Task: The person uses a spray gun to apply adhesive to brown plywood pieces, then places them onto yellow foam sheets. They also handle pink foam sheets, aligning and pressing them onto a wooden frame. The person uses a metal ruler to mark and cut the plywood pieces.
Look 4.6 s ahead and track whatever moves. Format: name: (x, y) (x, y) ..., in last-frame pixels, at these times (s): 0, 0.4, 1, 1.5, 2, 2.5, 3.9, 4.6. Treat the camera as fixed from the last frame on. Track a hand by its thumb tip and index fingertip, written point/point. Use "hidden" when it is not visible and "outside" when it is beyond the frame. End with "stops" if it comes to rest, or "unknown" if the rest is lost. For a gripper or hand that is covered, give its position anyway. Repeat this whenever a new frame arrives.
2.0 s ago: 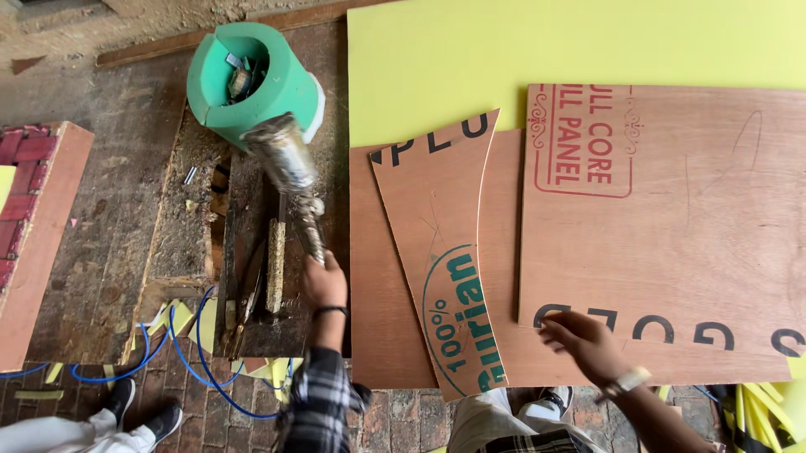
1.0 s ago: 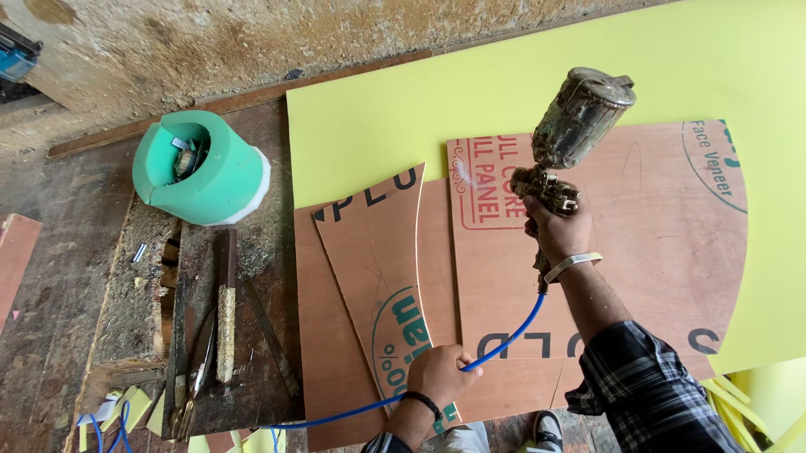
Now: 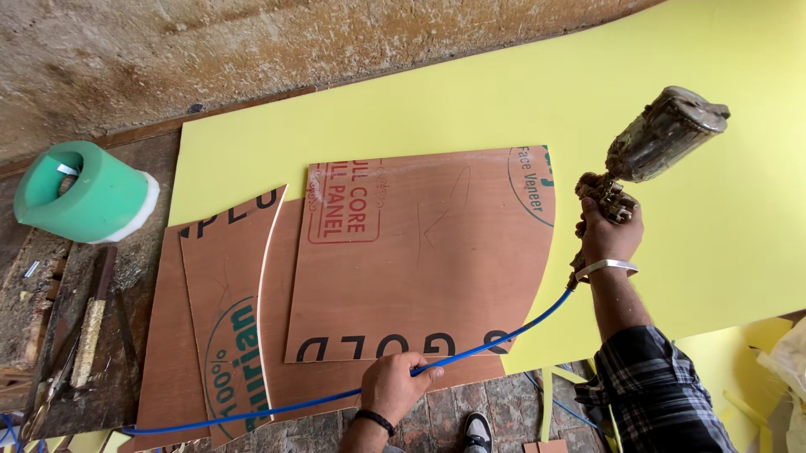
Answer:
metal spray gun: (626, 170) (585, 262) (384, 290) (378, 315) (486, 285) (549, 257) (574, 277) (325, 304)
blue air hose: (447, 361) (436, 407) outside outside outside (427, 446) (467, 446) outside
left hand: (441, 371)/(425, 376) (431, 415)/(419, 406) outside outside outside outside/(409, 440) outside/(445, 427) outside
right hand: (586, 197)/(603, 197) (559, 298)/(574, 290) (383, 336)/(391, 319) (379, 362)/(388, 344) (461, 333)/(479, 311) (530, 307)/(545, 286) (561, 327)/(568, 311) (345, 355)/(340, 322)

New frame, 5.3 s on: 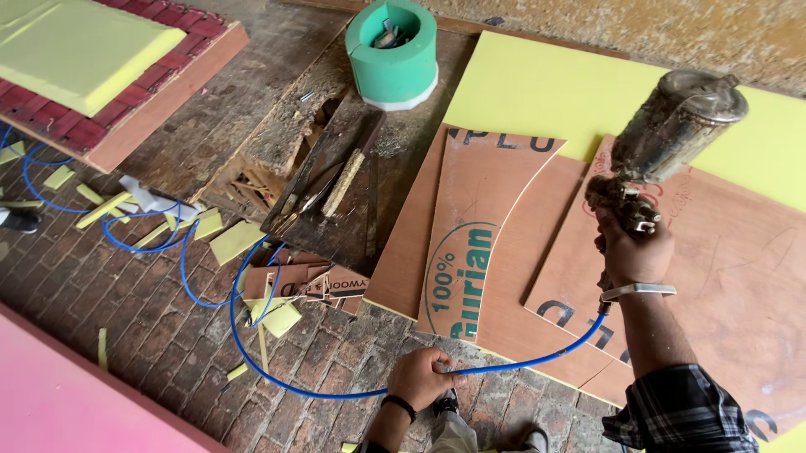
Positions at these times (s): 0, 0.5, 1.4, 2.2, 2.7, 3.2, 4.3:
metal spray gun: (640, 170) (588, 236) (569, 229) (548, 158) (428, 195) (387, 105) (358, 99)
blue air hose: (463, 371) (467, 399) (497, 417) (413, 334) (344, 333) (318, 298) (312, 303)
left hand: (464, 383)/(450, 368) (459, 407)/(445, 378) (484, 422)/(461, 390) (413, 346)/(406, 326) (344, 340)/(351, 321) (310, 312)/(307, 313) (304, 312)/(307, 306)
right hand: (602, 210)/(620, 196) (572, 278)/(578, 266) (557, 265)/(558, 251) (547, 206)/(556, 203) (461, 257)/(469, 257) (408, 154)/(416, 155) (376, 144)/(392, 145)

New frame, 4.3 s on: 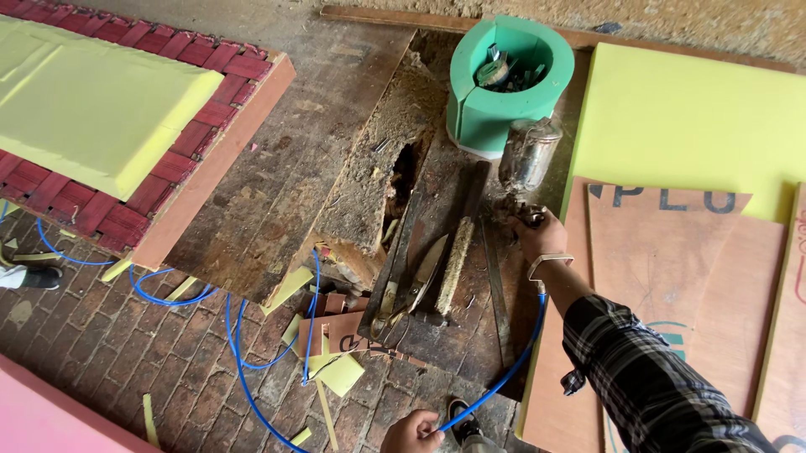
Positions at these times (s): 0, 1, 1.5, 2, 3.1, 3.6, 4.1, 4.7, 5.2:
metal spray gun: (521, 185) (480, 193) (513, 192) stops
blue air hose: (451, 424) (477, 435) (566, 452) stops
large plywood panel with convex edge: (787, 340) (787, 340) (787, 340) (787, 340) outside outside outside stops
narrow plywood piece with concave edge: (652, 277) (652, 277) (652, 277) (652, 277) (652, 277) (652, 277) (652, 277) (642, 298) (726, 352)
left hand: (440, 434)/(433, 417) (448, 423)/(443, 411) (469, 385)/(465, 378) outside/(705, 406) outside outside outside outside outside
right hand: (513, 220)/(529, 218) (474, 226)/(487, 223) (600, 329)/(608, 319) outside outside outside outside outside (795, 393)/(798, 380)

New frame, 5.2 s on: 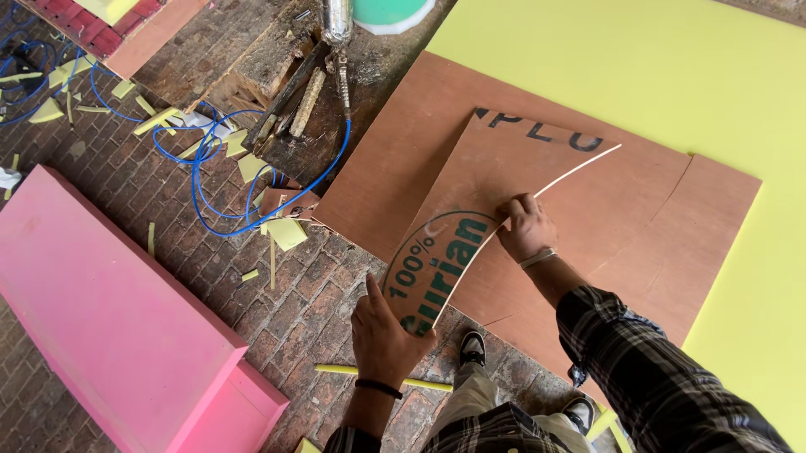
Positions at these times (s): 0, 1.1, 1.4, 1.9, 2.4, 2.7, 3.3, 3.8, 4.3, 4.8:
narrow plywood piece with concave edge: (481, 201) (761, 315) (715, 309) (713, 307) (703, 308) (701, 302) (707, 318) (699, 337) stops
left hand: (426, 328)/(365, 274) (617, 389)/(624, 393) (600, 380)/(602, 396) (599, 384)/(600, 395) (592, 375)/(592, 391) (595, 376)/(595, 387) (677, 397)/(683, 337) (638, 372)/(652, 336) (712, 434)/(712, 407) outside
right hand: (499, 223)/(497, 209) (801, 306)/(790, 312) (747, 310)/(742, 322) (738, 308)/(733, 318) (727, 306)/(726, 322) (731, 299)/(725, 314) (742, 332)/(745, 333) outside outside outside

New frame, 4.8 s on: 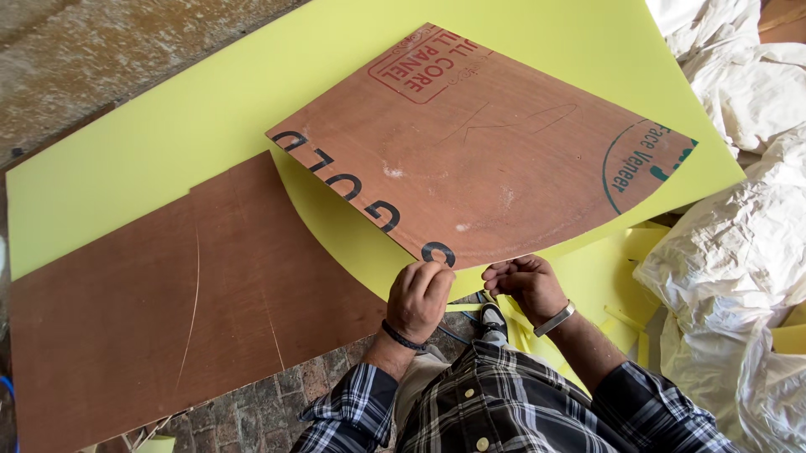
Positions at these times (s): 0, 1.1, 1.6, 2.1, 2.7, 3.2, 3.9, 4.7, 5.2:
large plywood panel with convex edge: (485, 145) (383, 21) (335, 117) (456, 175) (448, 173) (458, 178) (455, 187) (429, 190) (437, 182)
left hand: (445, 276)/(449, 271) outside (180, 270)/(173, 279) (421, 324)/(415, 318) (420, 316)/(407, 328) (416, 320)/(409, 330) (412, 319)/(407, 330) (408, 277)/(381, 248) (407, 278)/(374, 253)
right hand: (507, 281)/(496, 270) (398, 183)/(366, 200) (494, 141)/(496, 144) unknown

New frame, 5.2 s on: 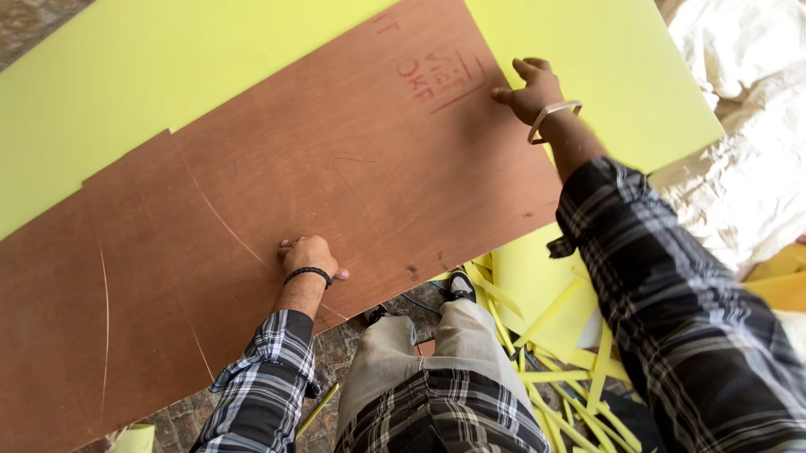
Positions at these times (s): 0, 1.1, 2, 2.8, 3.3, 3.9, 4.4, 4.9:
large plywood panel with convex edge: (378, 170) (369, 170) (337, 174) (337, 174) hidden hidden hidden hidden
left hand: (347, 279)/(313, 249) (552, 234)/(574, 173) (309, 305)/(294, 291) (167, 450)/outside outside outside outside outside
right hand: (507, 96)/(524, 68) (571, 209)/(563, 207) (329, 273)/(317, 233) (278, 265)/(287, 232) (157, 340)/(164, 326) outside/(167, 442) outside outside

